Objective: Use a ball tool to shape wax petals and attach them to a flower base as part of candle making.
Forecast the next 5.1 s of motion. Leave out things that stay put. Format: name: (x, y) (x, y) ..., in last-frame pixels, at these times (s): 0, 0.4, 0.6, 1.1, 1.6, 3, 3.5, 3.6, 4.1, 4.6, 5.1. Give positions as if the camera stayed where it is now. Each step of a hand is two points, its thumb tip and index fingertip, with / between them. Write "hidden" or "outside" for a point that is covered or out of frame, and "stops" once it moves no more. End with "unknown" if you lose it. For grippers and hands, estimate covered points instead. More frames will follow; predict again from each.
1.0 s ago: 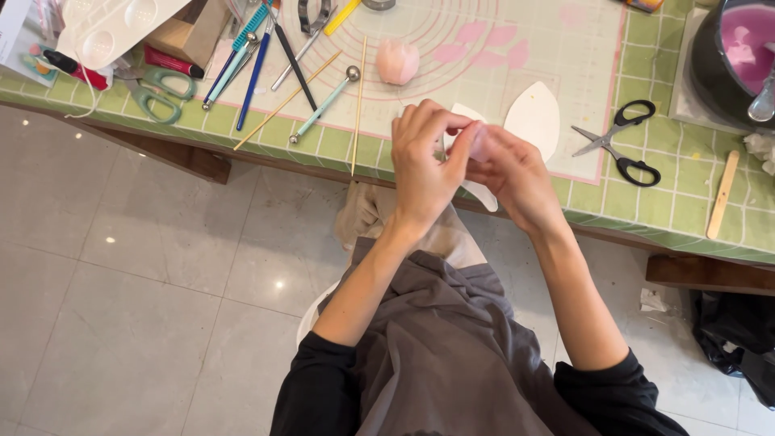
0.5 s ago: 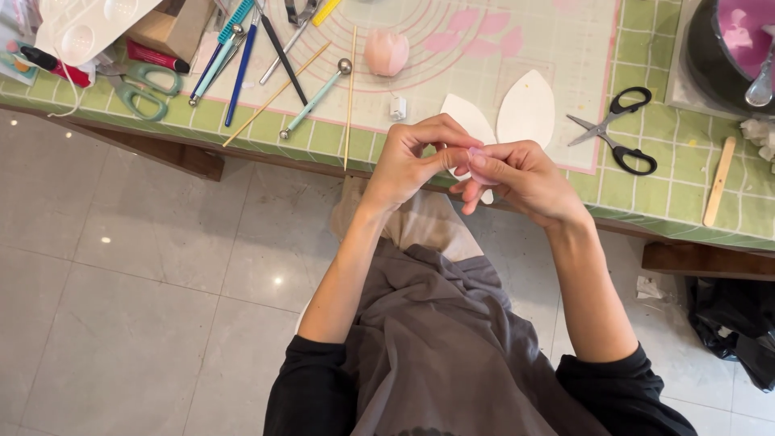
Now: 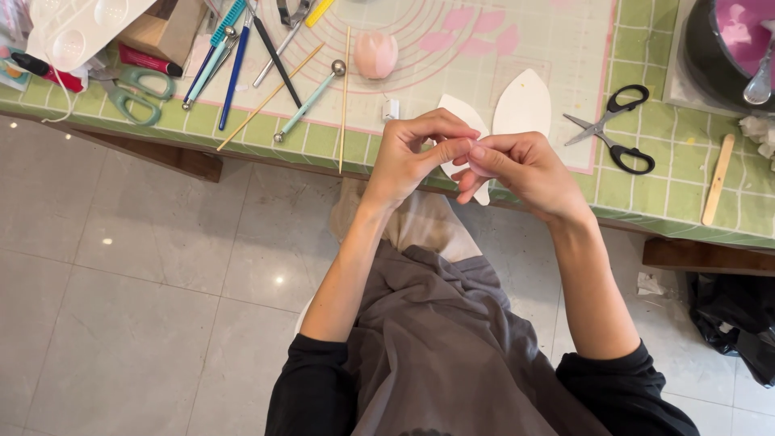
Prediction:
pink wax flower bud with yellow center: (375, 55) (375, 55) (375, 55) (375, 55) (375, 55) (440, 84) (451, 85) (452, 84) (458, 88) (456, 84) (402, 84)
thin pink wax petal: (472, 147) (474, 141) (475, 141) (467, 130) outside outside stops
left hand: (466, 147)/(473, 134) (469, 138)/(478, 125) (471, 136)/(474, 132) (456, 113)/(460, 98) (402, 107)/(334, 43) (477, 129)/(405, 52) (473, 126)/(435, 59) (475, 126)/(435, 59) (477, 129)/(440, 59) (471, 135)/(429, 77) (428, 114)/(391, 74)
right hand: (477, 151)/(457, 165) (482, 144)/(460, 154) (482, 145)/(462, 154) (475, 135)/(464, 133) outside (456, 58)/(417, 91) (471, 50)/(427, 83) (470, 50)/(426, 94) (465, 56)/(433, 91) (475, 52)/(431, 75) (462, 54)/(404, 87)

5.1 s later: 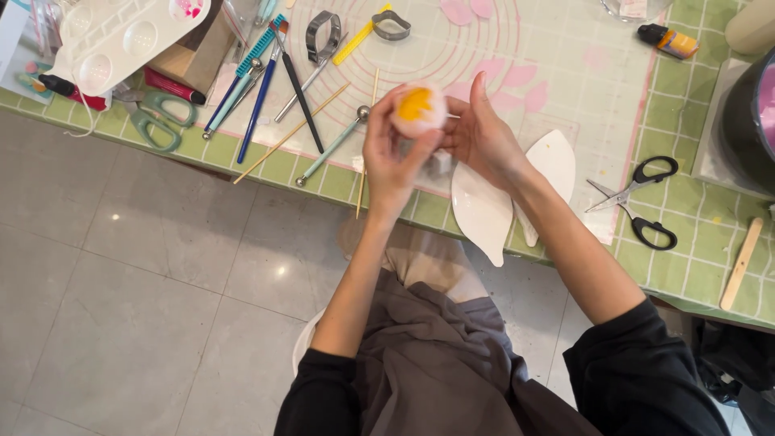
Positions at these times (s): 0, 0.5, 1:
pink wax flower bud with yellow center: (418, 109) (395, 119) (389, 116)
left hand: (443, 139)/(408, 93) (413, 141)/(380, 96) (387, 140)/(360, 92)
right hand: (484, 78)/(420, 104) (525, 85)/(492, 87) (537, 177)/(530, 174)

